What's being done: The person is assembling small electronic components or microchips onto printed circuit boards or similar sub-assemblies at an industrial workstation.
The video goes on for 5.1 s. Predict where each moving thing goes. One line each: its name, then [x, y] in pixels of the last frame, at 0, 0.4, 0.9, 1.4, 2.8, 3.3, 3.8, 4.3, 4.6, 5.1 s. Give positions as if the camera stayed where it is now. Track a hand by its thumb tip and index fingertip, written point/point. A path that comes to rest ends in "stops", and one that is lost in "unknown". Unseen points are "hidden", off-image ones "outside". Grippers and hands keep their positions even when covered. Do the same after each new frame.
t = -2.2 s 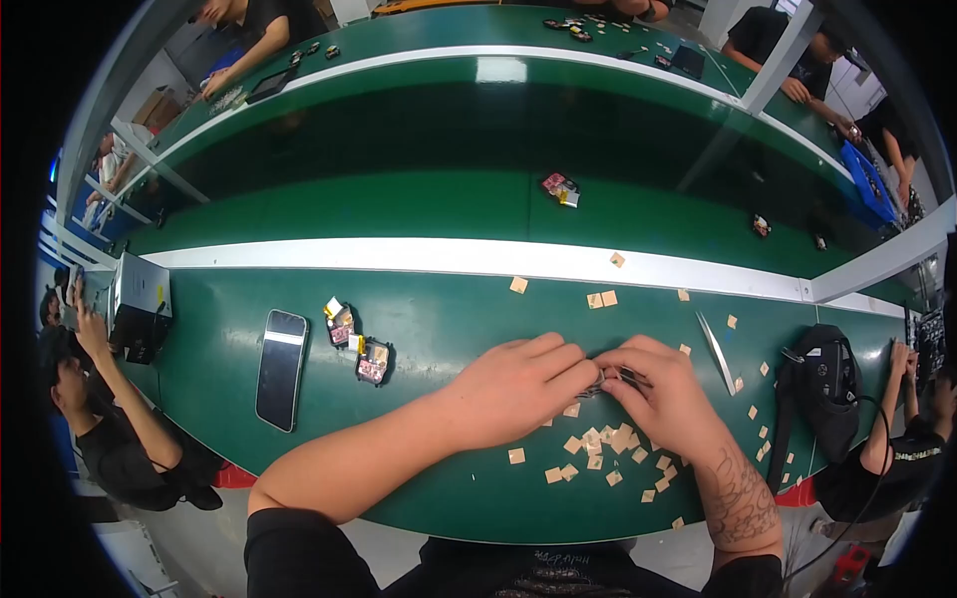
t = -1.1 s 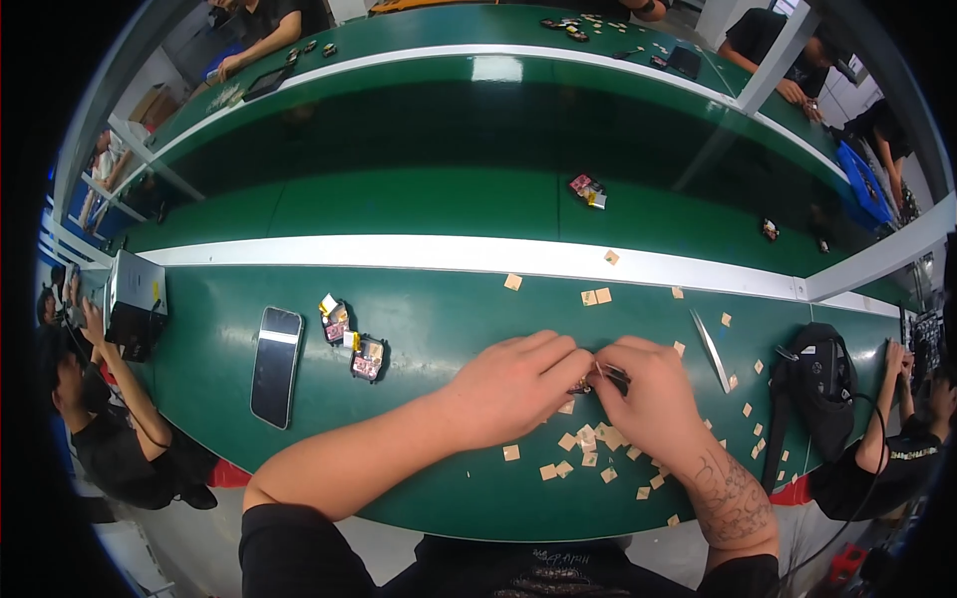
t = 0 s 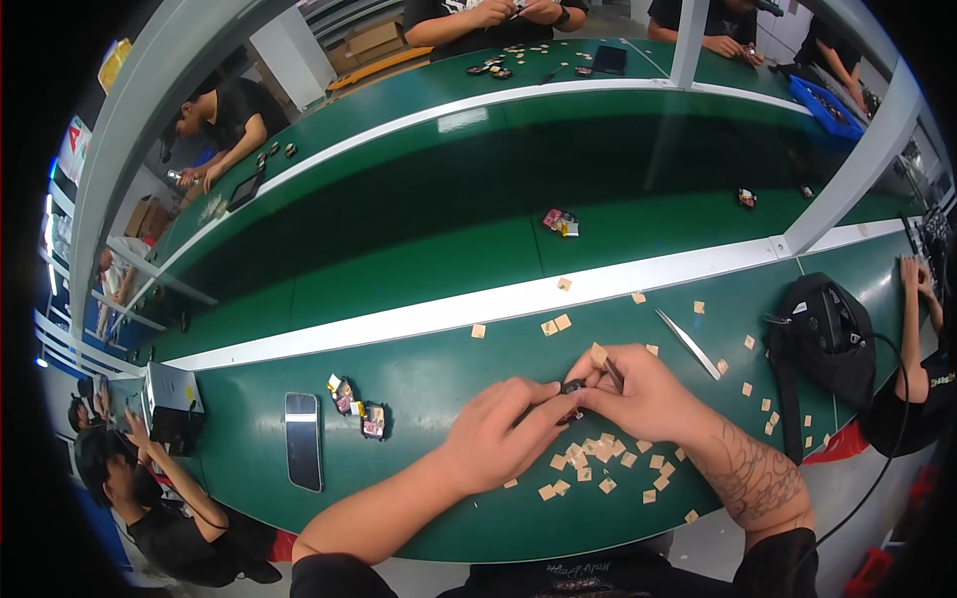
small black circuit board module: [570, 401] [601, 402] [561, 282] hidden [520, 216] stops
small black circuit board module: [561, 223] [561, 223] [561, 223] [561, 223] [580, 377] [598, 376] stops
metal tweezers: [612, 371] [586, 372] hidden hidden [592, 376] [606, 385] [608, 388] [607, 387] [608, 378] [602, 381]
left hand: [555, 427]/[569, 399] [551, 420]/[549, 389] [502, 288]/[498, 257] [563, 230]/[580, 184] [548, 407]/[563, 341] [559, 403]/[571, 355] stops
right hand: [572, 394]/[569, 392] [554, 393]/[551, 383] [592, 338]/[606, 294] [586, 332]/[584, 336] [600, 384]/[595, 376] stops

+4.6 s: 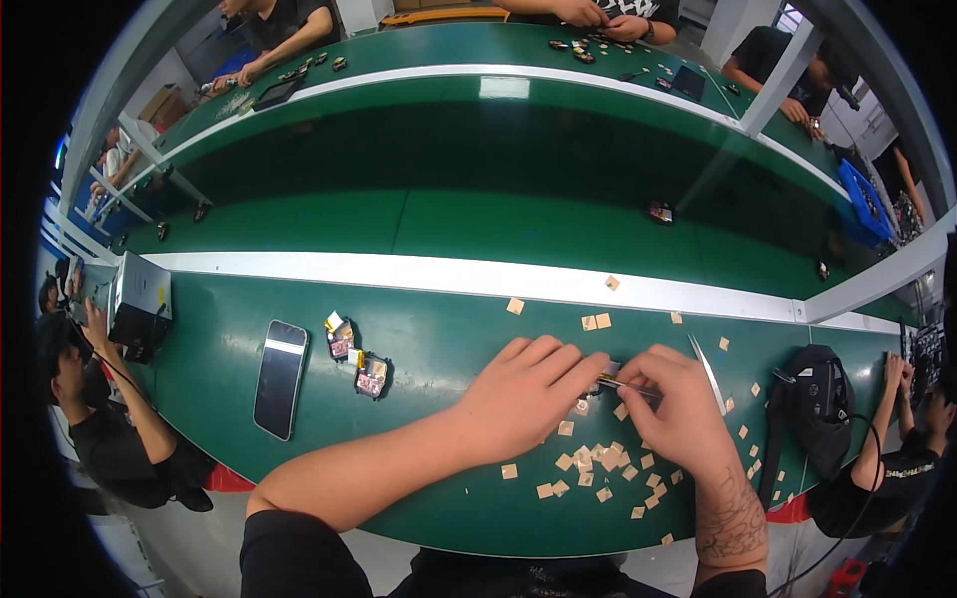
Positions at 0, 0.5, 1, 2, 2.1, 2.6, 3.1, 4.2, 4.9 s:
small black circuit board module: [603, 380] [600, 379] [590, 384] [587, 382] [587, 383] [581, 384] [582, 389] [581, 390] [572, 385]
metal tweezers: [630, 387] [620, 389] [639, 364] [614, 389] [613, 392] [615, 390] [616, 390] [612, 396] [631, 380]
left hand: [565, 399]/[601, 359] [566, 403]/[599, 357] [566, 405]/[596, 356] [558, 409]/[579, 387] [556, 408]/[576, 386] [560, 409]/[580, 387] [562, 406]/[576, 384] [563, 417]/[583, 379] [559, 417]/[579, 390]
right hand: [624, 393]/[624, 385] [618, 393]/[620, 384] [618, 376]/[628, 361] [605, 393]/[599, 374] [603, 394]/[600, 374] [600, 396]/[597, 375] [596, 393]/[597, 373] [595, 394]/[588, 378] [609, 377]/[607, 365]

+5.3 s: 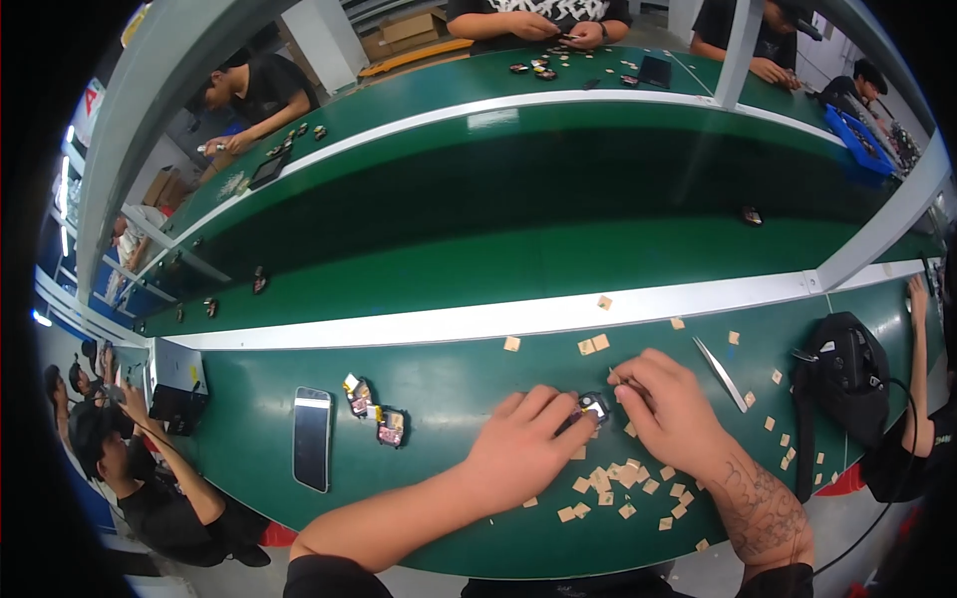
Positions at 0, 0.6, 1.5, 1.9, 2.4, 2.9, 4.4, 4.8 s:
small black circuit board module: [589, 410] [610, 435] [575, 441] [593, 441] [595, 434] [590, 435] [548, 268] [548, 268]
small black circuit board module: [259, 280] [259, 280] [259, 280] [259, 280] [259, 280] [259, 280] [309, 261] [504, 360]
metal tweezers: [634, 386] [631, 393] [627, 405] [637, 413] [640, 401] [641, 410] hidden hidden
left hand: [570, 442]/[590, 418] [593, 437]/[608, 415] [590, 424]/[580, 405] [597, 435]/[586, 415] [584, 422]/[576, 400] [578, 428]/[572, 417] [332, 271]/[308, 235] [521, 390]/[521, 321]
right hand: [620, 395]/[617, 379] [637, 386]/[624, 384] [613, 418]/[611, 407] [609, 416]/[616, 419] [604, 414]/[599, 403] [605, 421]/[601, 412] [649, 388]/[631, 397] [632, 401]/[606, 386]

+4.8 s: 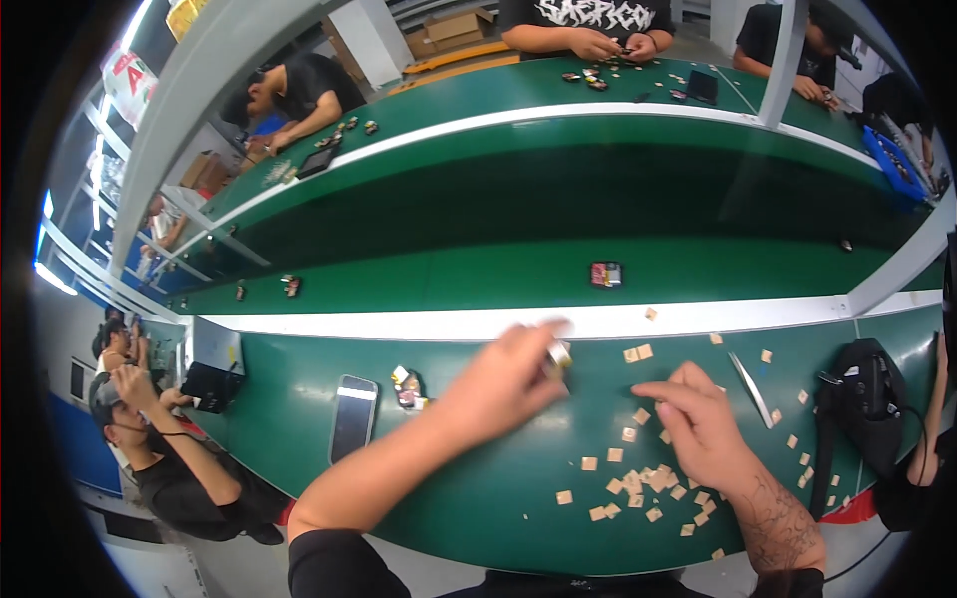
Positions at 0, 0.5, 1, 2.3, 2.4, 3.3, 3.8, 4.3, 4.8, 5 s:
small black circuit board module: [553, 360] [603, 426] [630, 430] [616, 438] [619, 439] [613, 436] [614, 445] [610, 445] stops
metal tweezers: hidden [644, 435] [645, 437] [654, 426] [657, 427] [652, 438] [648, 439] [653, 444] [670, 422] [657, 427]
left hand: [558, 391]/[564, 325] [588, 448]/[613, 383] [604, 457]/[628, 404] [603, 460]/[622, 410] [603, 461]/[622, 420] [603, 462]/[615, 445] [605, 461]/[610, 441] [610, 465]/[617, 436] [608, 469]/[618, 446] [601, 466]/[618, 443]
right hand: [663, 408]/[640, 392] [643, 440]/[637, 429] [666, 463]/[657, 447] [633, 439]/[631, 419] [638, 435]/[632, 415] [644, 444]/[635, 425] [634, 449]/[629, 431] [634, 450]/[630, 432] [652, 423]/[645, 410] [640, 433]/[635, 420]

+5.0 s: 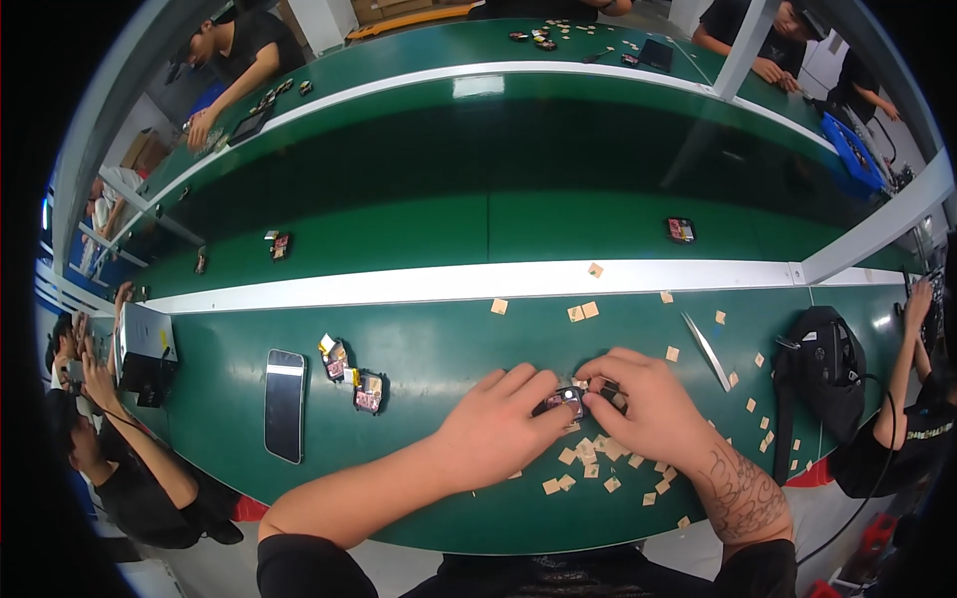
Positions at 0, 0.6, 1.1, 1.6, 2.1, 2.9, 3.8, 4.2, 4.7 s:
small black circuit board module: [565, 402] [585, 409] [564, 395] [438, 229] stops
small black circuit board module: [280, 245] [280, 245] [280, 245] [280, 245] [346, 227] [554, 390] [557, 405] [568, 400] [546, 400]
left hand: [552, 433]/[569, 408] [556, 423]/[565, 386] [549, 400]/[552, 374] [387, 222]/[375, 204] [353, 242]/[328, 194] [540, 421]/[569, 337] [545, 416]/[578, 363] [541, 416]/[578, 365] [531, 431]/[562, 362]
right hand: [592, 396]/[587, 384] [578, 415]/[578, 397] [576, 403]/[573, 378] [607, 364]/[616, 373] [611, 369]/[600, 366] [595, 399]/[596, 392] [595, 400]/[600, 392] [597, 405]/[595, 393] [580, 411]/[588, 392]

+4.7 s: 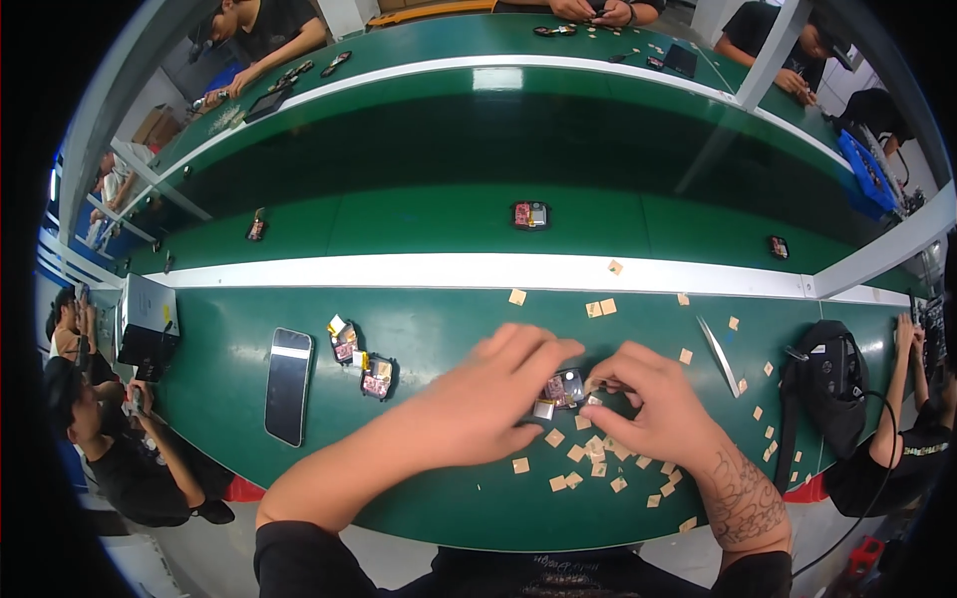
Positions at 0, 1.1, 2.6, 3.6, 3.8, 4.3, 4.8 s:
left hand: [540, 423]/[577, 353] [594, 582]/[671, 549] [612, 576]/[651, 552] [607, 576]/[628, 556] [557, 505]/[572, 457] [530, 429]/[578, 362] [552, 414]/[581, 360]
right hand: [590, 405]/[599, 386] [583, 407]/[585, 389] [585, 408]/[586, 388] [588, 403]/[588, 385] [593, 394]/[592, 376] [553, 437]/[551, 418] [591, 403]/[576, 385]

